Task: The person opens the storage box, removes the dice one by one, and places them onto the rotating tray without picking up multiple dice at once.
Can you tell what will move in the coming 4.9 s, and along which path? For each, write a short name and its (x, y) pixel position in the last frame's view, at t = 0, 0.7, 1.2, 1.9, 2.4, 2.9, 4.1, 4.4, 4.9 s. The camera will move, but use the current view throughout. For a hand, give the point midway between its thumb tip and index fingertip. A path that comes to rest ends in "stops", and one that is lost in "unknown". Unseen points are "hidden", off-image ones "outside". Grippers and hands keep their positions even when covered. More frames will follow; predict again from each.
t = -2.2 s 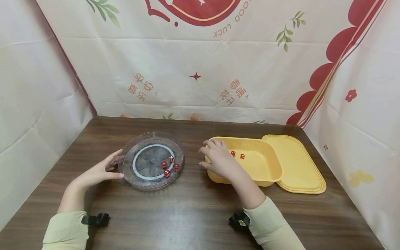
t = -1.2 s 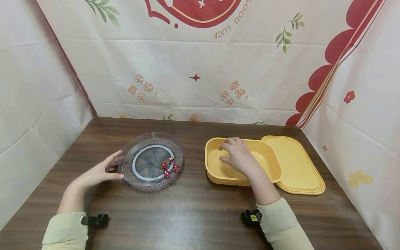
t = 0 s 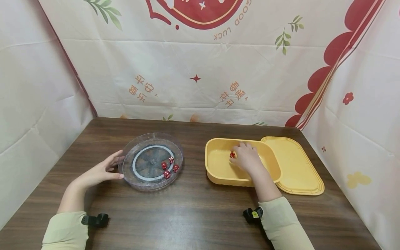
red die with white pips: (233, 155) (233, 157) (235, 158) (235, 158) (234, 157) (231, 156) (210, 154) (204, 153) (192, 154)
right hand: (237, 155) (237, 159) (241, 161) (241, 162) (240, 161) (236, 159) (216, 157) (210, 156) (198, 156)

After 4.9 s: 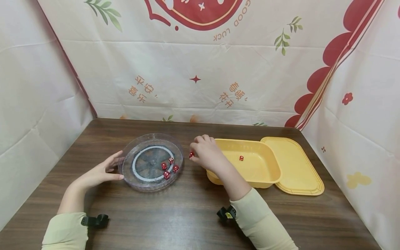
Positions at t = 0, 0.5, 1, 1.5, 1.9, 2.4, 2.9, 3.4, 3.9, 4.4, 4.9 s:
red die with white pips: (191, 155) (184, 156) (178, 157) (175, 159) stops
right hand: (198, 156) (190, 157) (184, 159) (182, 160) (182, 161) (181, 159) (187, 157) (195, 157) (208, 157) (220, 156) (232, 157)

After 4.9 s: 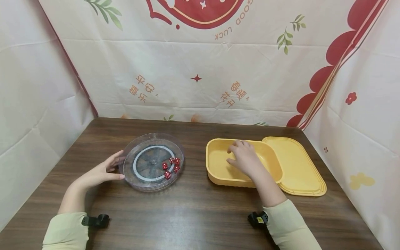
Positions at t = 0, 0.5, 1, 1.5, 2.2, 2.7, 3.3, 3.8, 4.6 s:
red die with white pips: (243, 158) (243, 158) (243, 158) (244, 160) (241, 157) (233, 156) (217, 154) (204, 154) (182, 160)
right hand: (234, 157) (243, 157) (248, 160) (250, 163) (246, 160) (238, 158) (223, 156) (209, 157) (188, 160)

